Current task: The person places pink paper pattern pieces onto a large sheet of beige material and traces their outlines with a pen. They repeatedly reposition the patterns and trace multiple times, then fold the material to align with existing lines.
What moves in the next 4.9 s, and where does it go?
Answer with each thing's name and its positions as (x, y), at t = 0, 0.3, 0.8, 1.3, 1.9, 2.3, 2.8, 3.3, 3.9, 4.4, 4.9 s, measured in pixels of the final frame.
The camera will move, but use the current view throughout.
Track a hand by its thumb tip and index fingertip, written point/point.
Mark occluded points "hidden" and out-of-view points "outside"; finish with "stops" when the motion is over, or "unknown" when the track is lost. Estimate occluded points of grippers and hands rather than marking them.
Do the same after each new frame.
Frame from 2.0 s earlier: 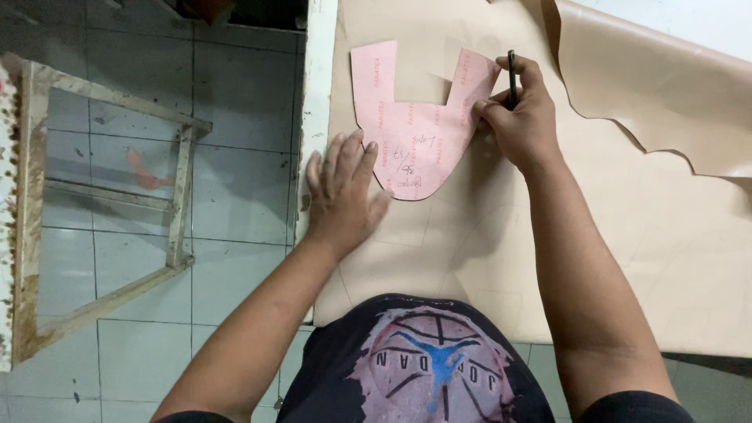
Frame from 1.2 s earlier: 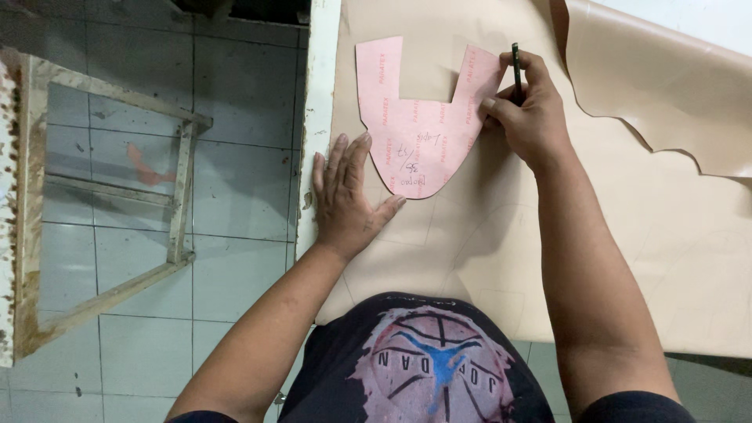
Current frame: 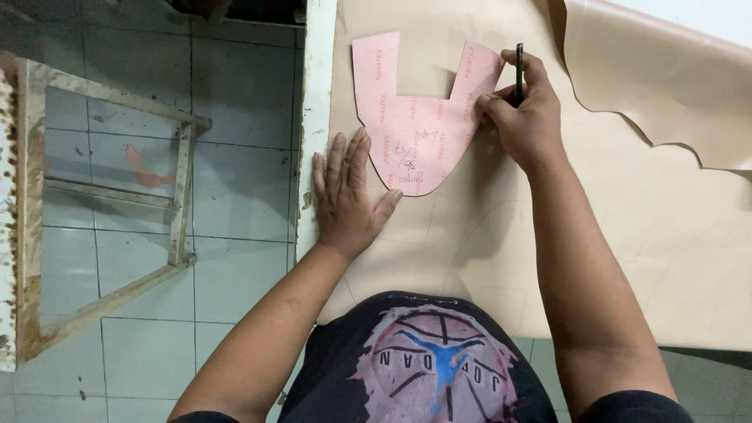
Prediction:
dark green pen: (519, 73) (517, 73) (506, 76) (502, 76) (499, 76) (389, 119) (354, 122) (339, 9) outside (426, 56) (474, 51)
left hand: (398, 195)/(363, 138) (398, 195)/(379, 145) (399, 195)/(372, 140) (401, 196)/(362, 136) (393, 200)/(392, 161) (418, 192)/(410, 173) (430, 174)/(424, 158) (393, 146)/(381, 83) (380, 132)/(381, 61) (400, 166)/(383, 107) (387, 153)/(444, 97)
right hand: (486, 98)/(506, 58) (482, 101)/(508, 56) (481, 104)/(505, 53) (481, 104)/(502, 51) (481, 103)/(509, 51) (380, 134)/(391, 135) (346, 137)/(364, 136) (318, 19)/(336, 22) outside/(386, 6) (408, 59)/(411, 62) (459, 60)/(464, 64)

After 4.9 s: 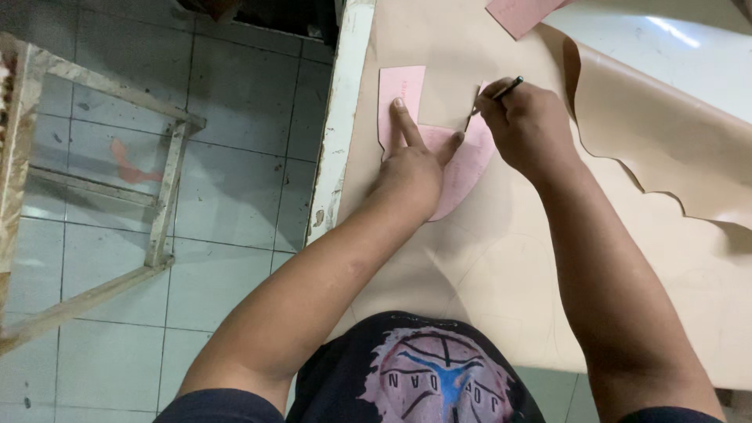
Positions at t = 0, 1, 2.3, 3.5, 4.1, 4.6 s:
pink U-shaped paper pattern: (437, 156) (437, 156) (437, 156) (430, 164) (529, 186) (544, 163)
dark green pen: (496, 95) (557, 103) (560, 137) (533, 99) (626, 231) (617, 211)
left hand: (403, 178)/(460, 130) (408, 179)/(462, 124) (412, 150)/(417, 125) (412, 160)/(403, 110) (419, 161)/(409, 122) (479, 225)/(487, 195)
right hand: (482, 101)/(485, 105) (540, 101)/(540, 101) (556, 147)/(551, 123) (505, 121)/(502, 109) (595, 236)/(598, 231) (588, 217)/(593, 219)

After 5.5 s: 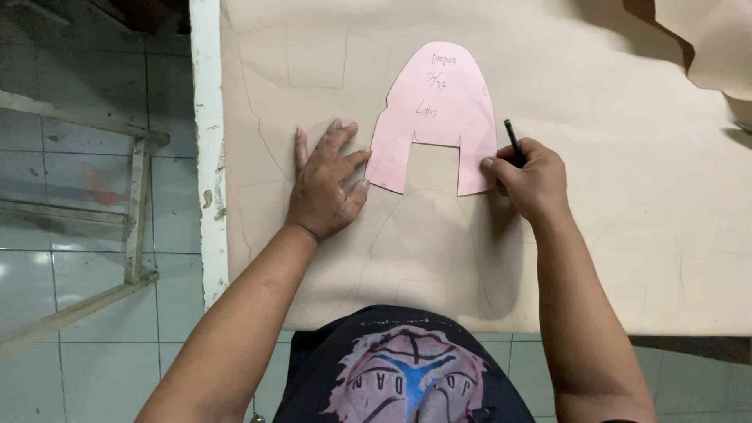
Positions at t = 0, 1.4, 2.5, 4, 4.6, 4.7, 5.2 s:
dark green pen: (515, 143) (511, 145) (503, 144) (365, 148) (404, 37) (420, 18) (503, 34)
left hand: (363, 186)/(368, 157) (365, 181)/(366, 158) (364, 181)/(365, 157) (472, 174)/(474, 143) (422, 197)/(461, 179) (463, 189)/(469, 139) (466, 192)/(470, 140)
right hand: (487, 162)/(497, 164) (484, 163)/(497, 168) (482, 163)/(497, 168) (353, 158)/(363, 160) (387, 44)/(400, 46) (399, 21)/(411, 24) (485, 31)/(487, 35)

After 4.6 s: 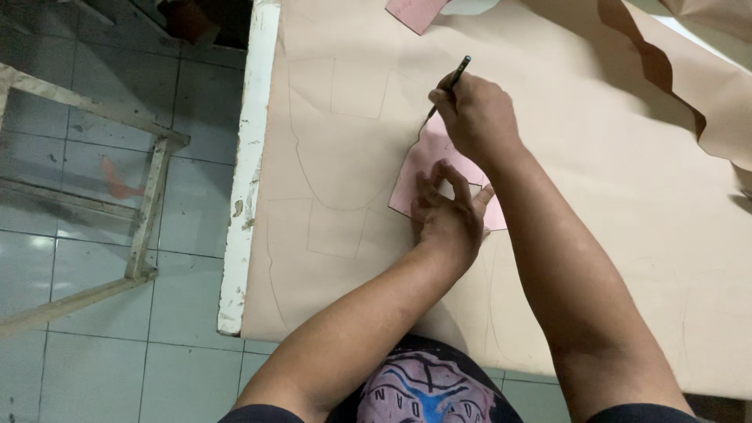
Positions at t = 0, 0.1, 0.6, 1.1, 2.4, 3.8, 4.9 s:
pink U-shaped paper pattern: (452, 155) (452, 155) (452, 155) (452, 155) (452, 155) (452, 155) (482, 194)
dark green pen: (448, 87) (465, 73) (539, 94) (552, 213) (512, 221) (425, 233) (548, 226)
left hand: (443, 231)/(482, 218) (484, 228)/(494, 182) (486, 231)/(494, 183) (485, 236)/(493, 188) (425, 199)/(451, 164) (410, 193)/(443, 140) (404, 200)/(406, 165)
right hand: (432, 91)/(443, 93) (446, 73)/(456, 76) (522, 90)/(523, 94) (538, 207)/(539, 205) (494, 214)/(502, 211) (411, 233)/(412, 223) (523, 231)/(521, 230)

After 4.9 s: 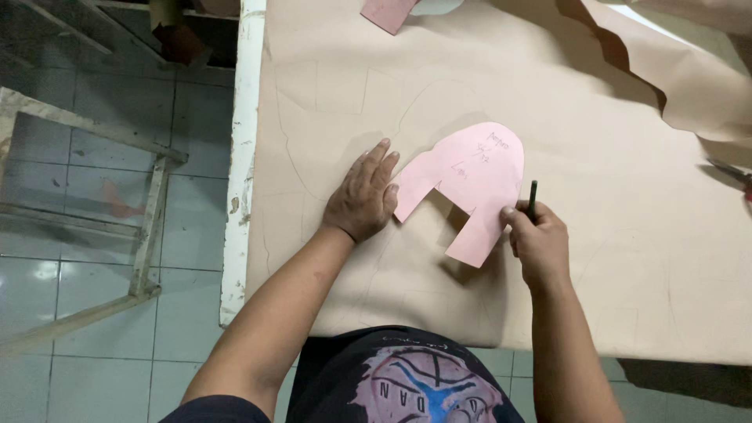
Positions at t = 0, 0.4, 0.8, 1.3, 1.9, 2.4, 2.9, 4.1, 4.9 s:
pink U-shaped paper pattern: (468, 179) (423, 215) (327, 156) (331, 31) outside (277, 6) (333, 10) outside (619, 122)
dark green pen: (532, 203) (526, 214) (462, 30) outside (621, 151) (616, 147) (618, 148) (391, 29) (586, 173)
large beige sheet of material: (496, 188) (496, 188) (496, 188) (496, 188) (496, 188) (496, 188) (496, 188) (496, 188) (488, 203)
stack of pink paper patterns: (389, 13) (389, 13) (389, 13) outside (589, 41) stops
left hand: (393, 189)/(392, 155) (329, 151)/(356, 144) (280, 125)/(272, 99) outside outside (298, 77)/(301, 70) (379, 76)/(392, 73) (283, 20)/(274, 9) (368, 160)/(380, 147)
right hand: (509, 210)/(508, 210) (493, 216)/(488, 204) (433, 30)/(451, 19) outside (593, 152)/(615, 155) (597, 153)/(611, 155) (596, 154)/(611, 158) (365, 64)/(409, 32) (574, 173)/(588, 171)

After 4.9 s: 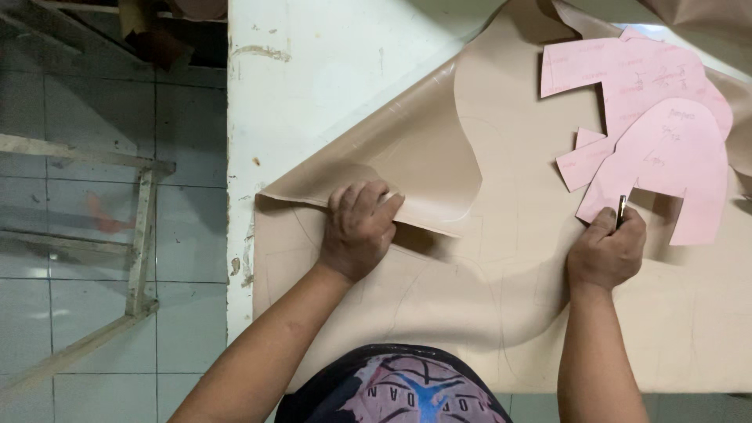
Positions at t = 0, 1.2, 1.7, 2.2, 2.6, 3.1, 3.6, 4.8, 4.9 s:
dark green pen: (620, 213) (630, 214) (630, 214) (631, 215) (633, 213) (634, 208) (633, 204) stops
large beige sheet of material: (511, 241) (526, 247) (527, 247) (516, 227) (510, 223) (505, 228) (506, 248) (549, 267) (550, 268)
left hand: (386, 214)/(400, 200) (482, 301)/(492, 291) (476, 233)/(486, 225) (296, 50)/(263, 16) (274, 192)/(239, 159) (269, 193)/(254, 166) (264, 312)/(243, 291) (466, 402)/(473, 369) (466, 402)/(472, 370)

